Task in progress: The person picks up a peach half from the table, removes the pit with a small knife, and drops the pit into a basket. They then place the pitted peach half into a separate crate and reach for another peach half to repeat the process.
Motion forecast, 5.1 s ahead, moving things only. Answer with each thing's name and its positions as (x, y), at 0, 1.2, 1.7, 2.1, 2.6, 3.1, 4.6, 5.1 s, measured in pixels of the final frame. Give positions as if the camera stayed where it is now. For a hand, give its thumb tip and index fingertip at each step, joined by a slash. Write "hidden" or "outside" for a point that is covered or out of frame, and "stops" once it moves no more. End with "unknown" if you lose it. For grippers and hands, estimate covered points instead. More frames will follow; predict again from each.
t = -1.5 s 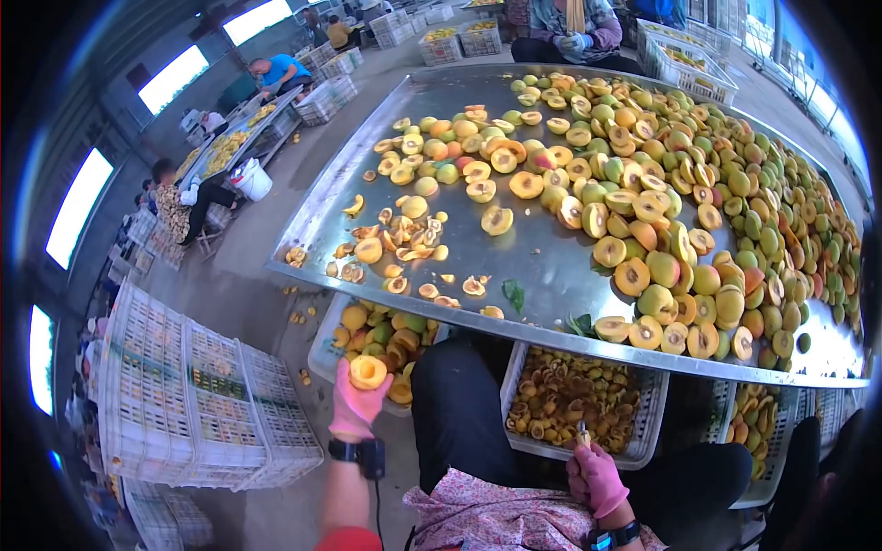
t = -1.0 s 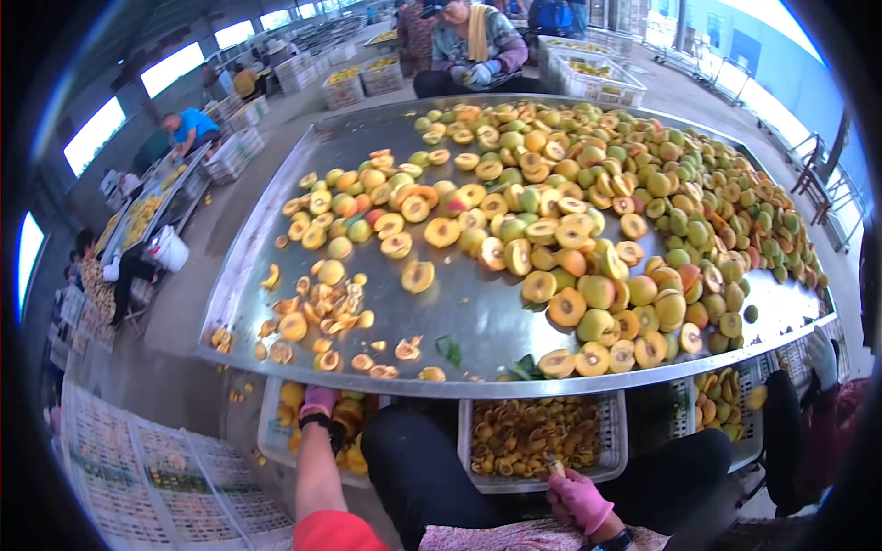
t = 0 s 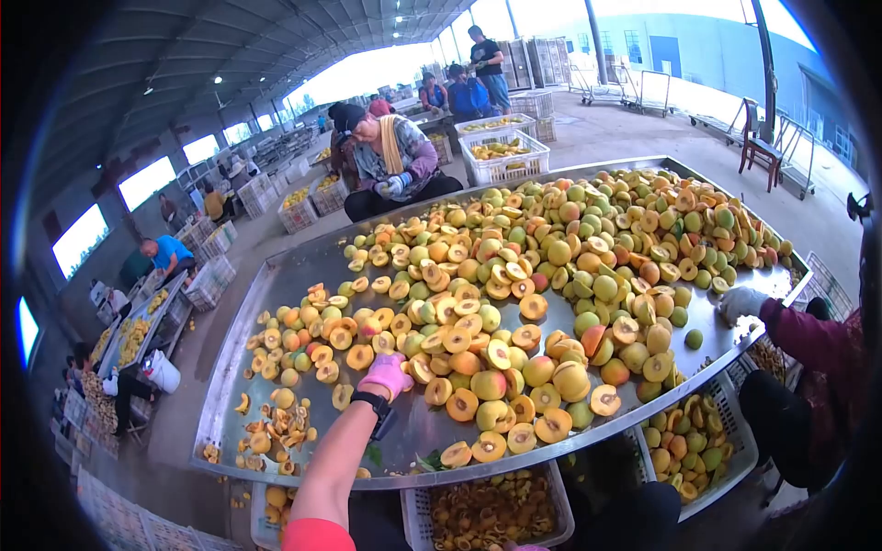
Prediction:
small pitting knife: hidden (496, 537) (495, 542) (486, 540) (478, 545) (475, 549) (488, 537) (490, 529)
yellow peach half: (412, 368) (469, 543) (462, 526) (470, 532) (469, 533) (470, 535) (451, 524) (276, 533)
left hand: (413, 382)/(404, 361) (458, 530)/(473, 509) (432, 502)/(469, 508) (439, 510)/(477, 512) (437, 512)/(471, 516) (445, 510)/(479, 525) (419, 502)/(454, 504) (258, 529)/(270, 525)
right hand: outside/(504, 549) (479, 550)/(484, 535) outside/(499, 546) (477, 550)/(494, 547) outside/(484, 548) outside (496, 543)/outside (496, 533)/(483, 547)

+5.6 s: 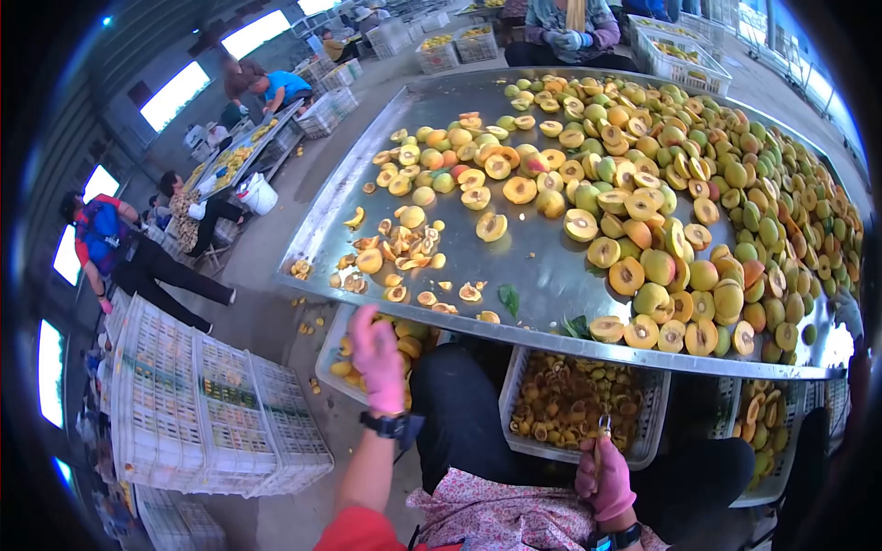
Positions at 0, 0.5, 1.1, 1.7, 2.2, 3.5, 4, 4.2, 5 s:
small pitting knife: (605, 428) (616, 429) (599, 438) (597, 436) (602, 435) (586, 447) (571, 458) (578, 453) (592, 429)
yellow peach half: (492, 226) (496, 224) (510, 276) (589, 398) (598, 418) (594, 428) (586, 440) (593, 437) hidden
left hand: (386, 325)/(374, 310) (501, 239)/(489, 208) (527, 282)/(518, 258) (602, 385)/(607, 373) (582, 392)/(605, 392) (595, 412)/(600, 409) (589, 424)/(593, 427) (595, 416)/(603, 423) (337, 353)/(331, 344)
right hand: (609, 436)/(587, 448) (610, 440)/(596, 448) (595, 446)/(582, 454) (589, 455)/(596, 446) (591, 447)/(599, 445) (584, 456)/(574, 449) (570, 466)/(560, 485) (580, 463)/(567, 484) (583, 444)/(592, 425)

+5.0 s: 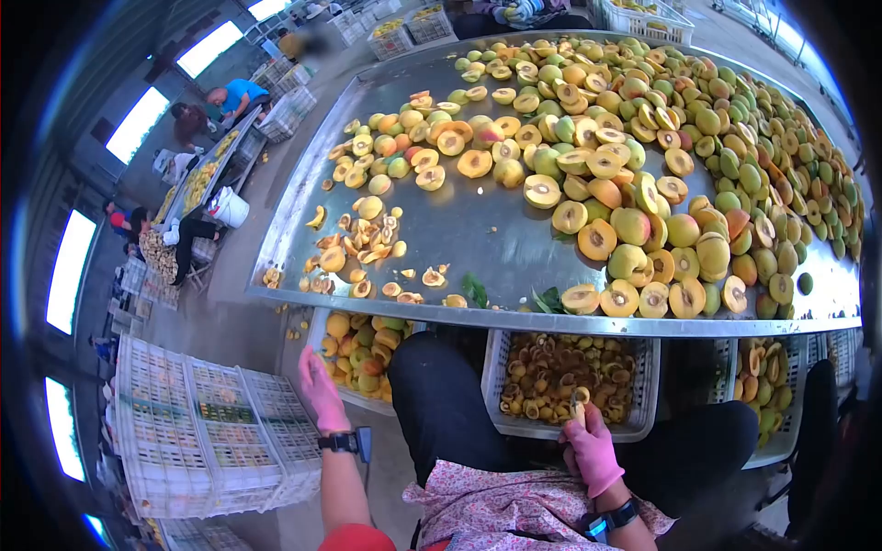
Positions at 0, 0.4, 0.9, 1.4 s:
small pitting knife: (579, 406) (580, 432) (583, 428) (595, 411)
yellow peach half: (569, 216) (569, 216) (571, 222) (572, 356)
left hand: (311, 358)/(306, 350) (408, 273)/(403, 252) (573, 245)/(579, 210) (574, 320)/(591, 333)
right hand: (571, 423)/(579, 401) (575, 438)/(591, 432) (579, 442)/(588, 432) (588, 432)/(595, 423)

